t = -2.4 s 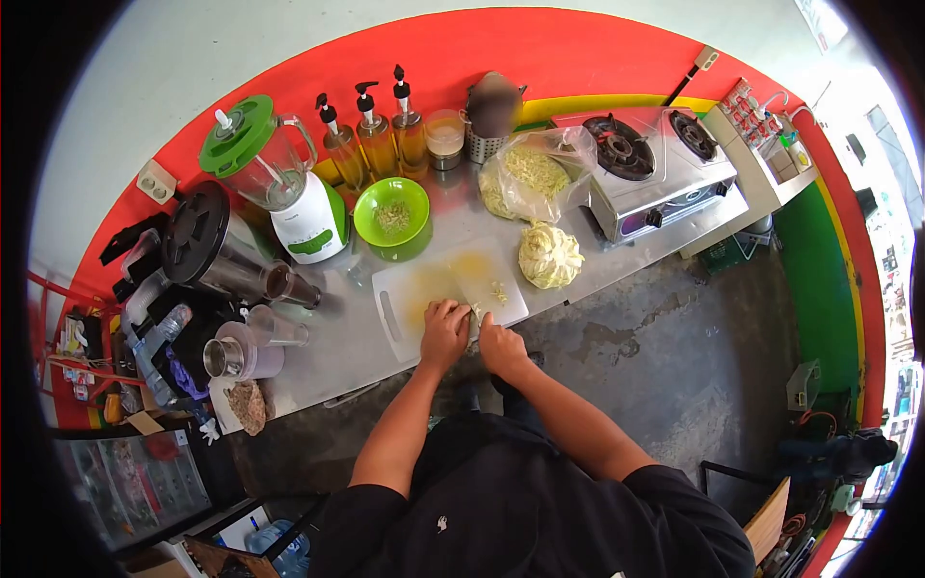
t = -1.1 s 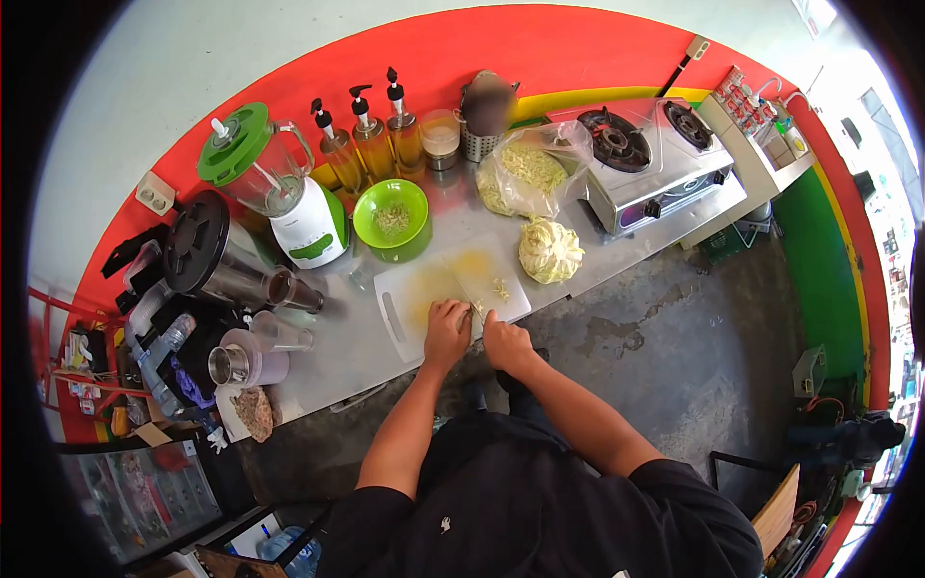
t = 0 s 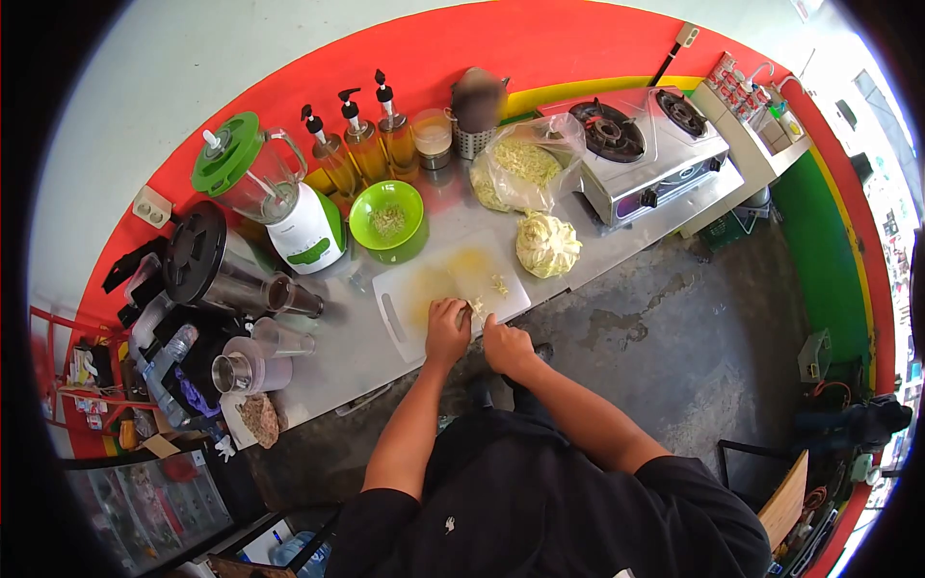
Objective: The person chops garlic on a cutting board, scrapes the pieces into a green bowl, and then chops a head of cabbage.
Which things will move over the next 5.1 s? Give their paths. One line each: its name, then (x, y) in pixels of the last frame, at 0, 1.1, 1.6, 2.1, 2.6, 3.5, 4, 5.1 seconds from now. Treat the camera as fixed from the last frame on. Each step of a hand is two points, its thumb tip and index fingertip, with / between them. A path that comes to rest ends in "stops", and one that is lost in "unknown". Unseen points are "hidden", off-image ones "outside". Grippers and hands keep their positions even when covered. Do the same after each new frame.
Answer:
right hand: (493, 338)/(496, 327) (493, 332)/(497, 322) (493, 332)/(496, 323) (495, 330)/(499, 323) (498, 329)/(503, 321) (497, 328)/(498, 316) (500, 334)/(497, 318) (511, 327)/(508, 314)

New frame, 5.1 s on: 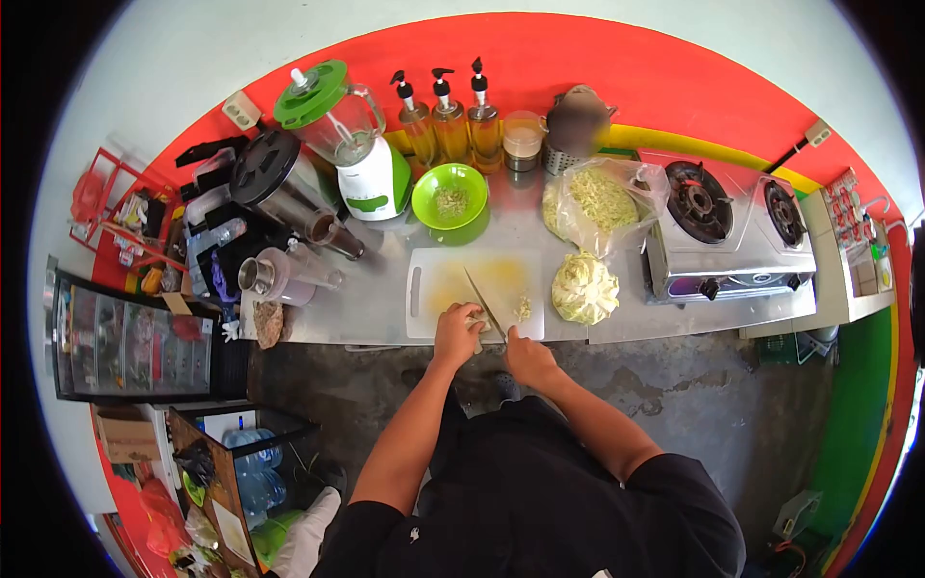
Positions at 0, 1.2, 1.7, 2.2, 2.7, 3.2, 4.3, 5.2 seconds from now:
kitchen knife: (486, 305) (491, 307) (489, 303) (490, 309) (491, 314) (483, 306) (513, 300) (488, 296)

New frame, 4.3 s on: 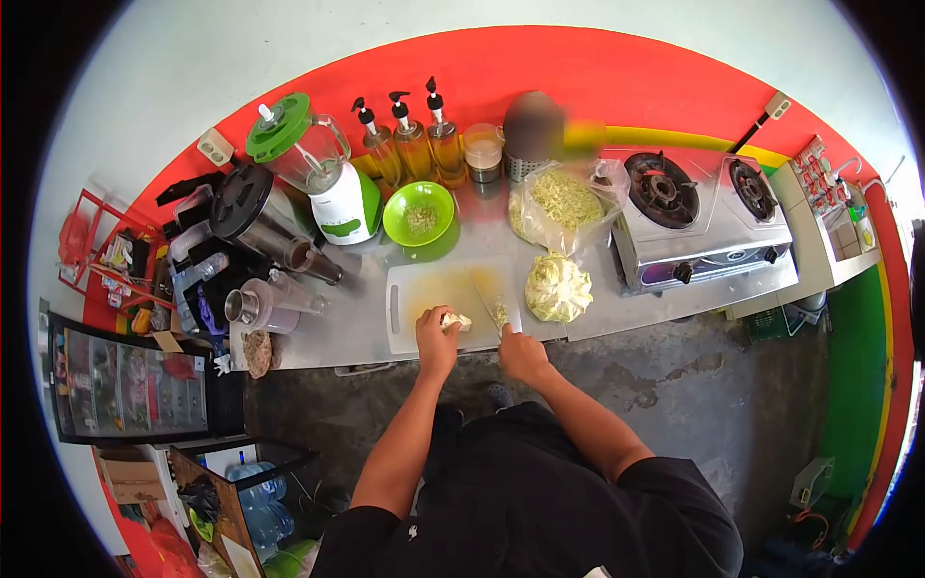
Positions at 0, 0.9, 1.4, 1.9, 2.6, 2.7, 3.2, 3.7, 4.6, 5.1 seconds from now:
kitchen knife: (488, 306) (463, 305) (468, 305) (463, 308) (480, 304) (478, 304) (471, 311) (474, 309) (471, 313) (467, 303)
pale garlic chunk: (455, 321) (467, 326) (470, 328) (470, 328) (437, 315) stops
left hand: (458, 323)/(449, 309) (465, 325)/(462, 319) (469, 327)/(466, 323) (468, 331)/(466, 325) (464, 325)/(462, 314) (476, 330)/(476, 323) (474, 332)/(475, 328) (471, 329)/(473, 328) (471, 328)/(471, 326) (470, 325)/(470, 321)
right hand: (504, 344)/(510, 334) (490, 353)/(494, 343) (492, 353)/(497, 346) (489, 354)/(494, 346) (492, 348)/(502, 338) (492, 349)/(503, 342) (499, 359)/(503, 348) (498, 356)/(502, 338) stops

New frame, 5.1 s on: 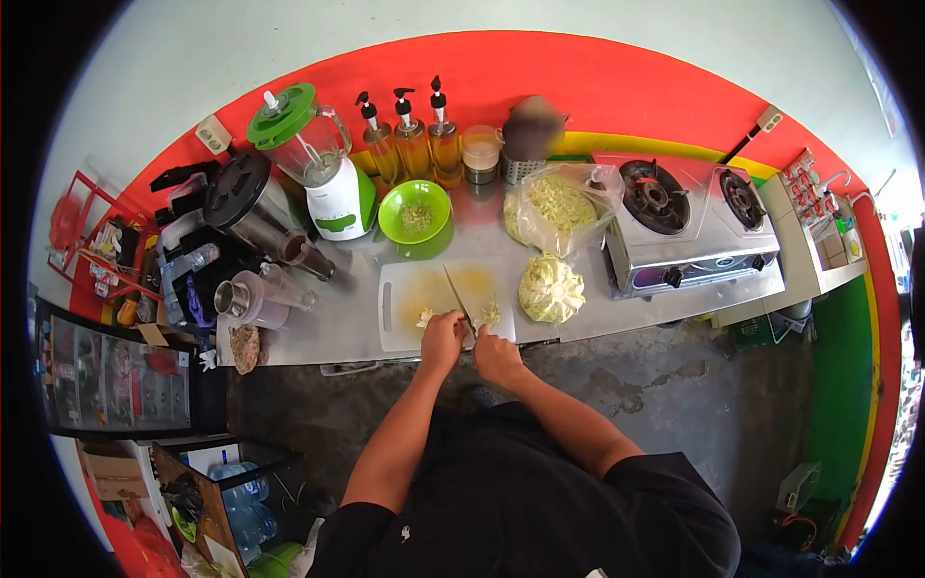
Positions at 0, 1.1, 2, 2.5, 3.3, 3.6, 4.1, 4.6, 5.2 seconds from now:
pale garlic chunk: (426, 316) (451, 326) (462, 331) (466, 330) (465, 326) (465, 327) (461, 330) (456, 333) (445, 333)
left hand: (463, 324)/(463, 319) (450, 330)/(443, 321) (460, 337)/(463, 329) (465, 334)/(464, 325) (464, 330)/(465, 325) (464, 330)/(463, 327) (464, 330)/(465, 327) (459, 334)/(455, 329) (446, 336)/(442, 330)
right hand: (481, 348)/(488, 338) (476, 344)/(488, 338) (482, 353)/(491, 344) (482, 353)/(490, 343) (483, 350)/(488, 339) (486, 351)/(489, 337) (484, 350)/(489, 337) (486, 348)/(493, 336) (514, 337)/(516, 329)

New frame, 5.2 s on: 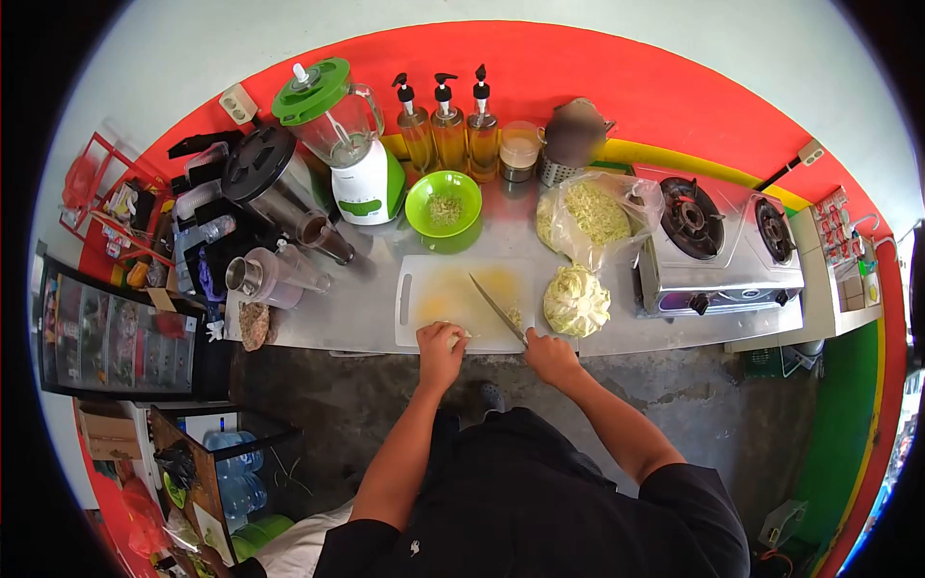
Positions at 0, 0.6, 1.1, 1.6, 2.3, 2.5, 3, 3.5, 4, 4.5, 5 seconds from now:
kitchen knife: (499, 311) (502, 302) (493, 301) (486, 309) (483, 305) (479, 300) stops
left hand: (464, 338)/(460, 332) (458, 342)/(460, 333) (469, 333)/(473, 325) (471, 331)/(474, 326) (468, 335)/(475, 326) (465, 335)/(475, 326) (465, 335)/(474, 325) (466, 335)/(477, 323) (472, 333)/(474, 319) (472, 332)/(472, 320) (472, 331)/(466, 320)
right hand: (533, 347)/(535, 338) (509, 349)/(522, 340) (503, 347)/(513, 342) (496, 365)/(506, 348) (492, 366)/(502, 348) (493, 354)/(500, 337) (491, 357)/(501, 340) (490, 363)/(499, 346) (488, 359)/(498, 344) (488, 358)/(496, 339) (489, 352)/(497, 335)

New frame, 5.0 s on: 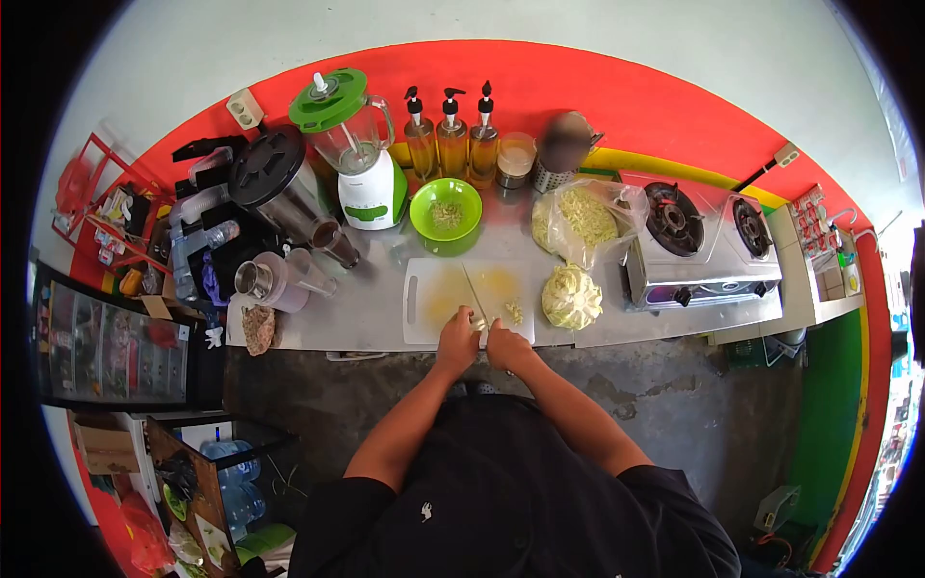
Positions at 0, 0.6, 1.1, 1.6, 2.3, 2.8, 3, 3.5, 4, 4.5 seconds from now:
kitchen knife: (477, 299) (475, 301) (475, 303) (473, 302) (479, 306) (477, 303) (471, 299) (472, 303) (482, 303) (457, 303)
pale garlic chunk: (478, 324) (478, 324) (476, 323) (477, 322) (476, 325) (475, 325) (476, 326) (477, 325) (450, 309) (433, 309)
left hand: (478, 327)/(473, 317) (478, 328)/(468, 320) (477, 329)/(467, 320) (477, 329)/(468, 317) (472, 328)/(469, 320) (473, 328)/(468, 320) (473, 330)/(469, 322) (476, 328)/(471, 320) (452, 313)/(446, 299) (430, 310)/(432, 299)
right hand: (493, 346)/(500, 330) (491, 350)/(498, 337) (493, 348)/(498, 335) (491, 346)/(498, 331) (495, 352)/(499, 333) (494, 352)/(497, 334) (496, 344)/(500, 328) (498, 353)/(499, 333) (500, 348)/(511, 332) (471, 340)/(483, 330)

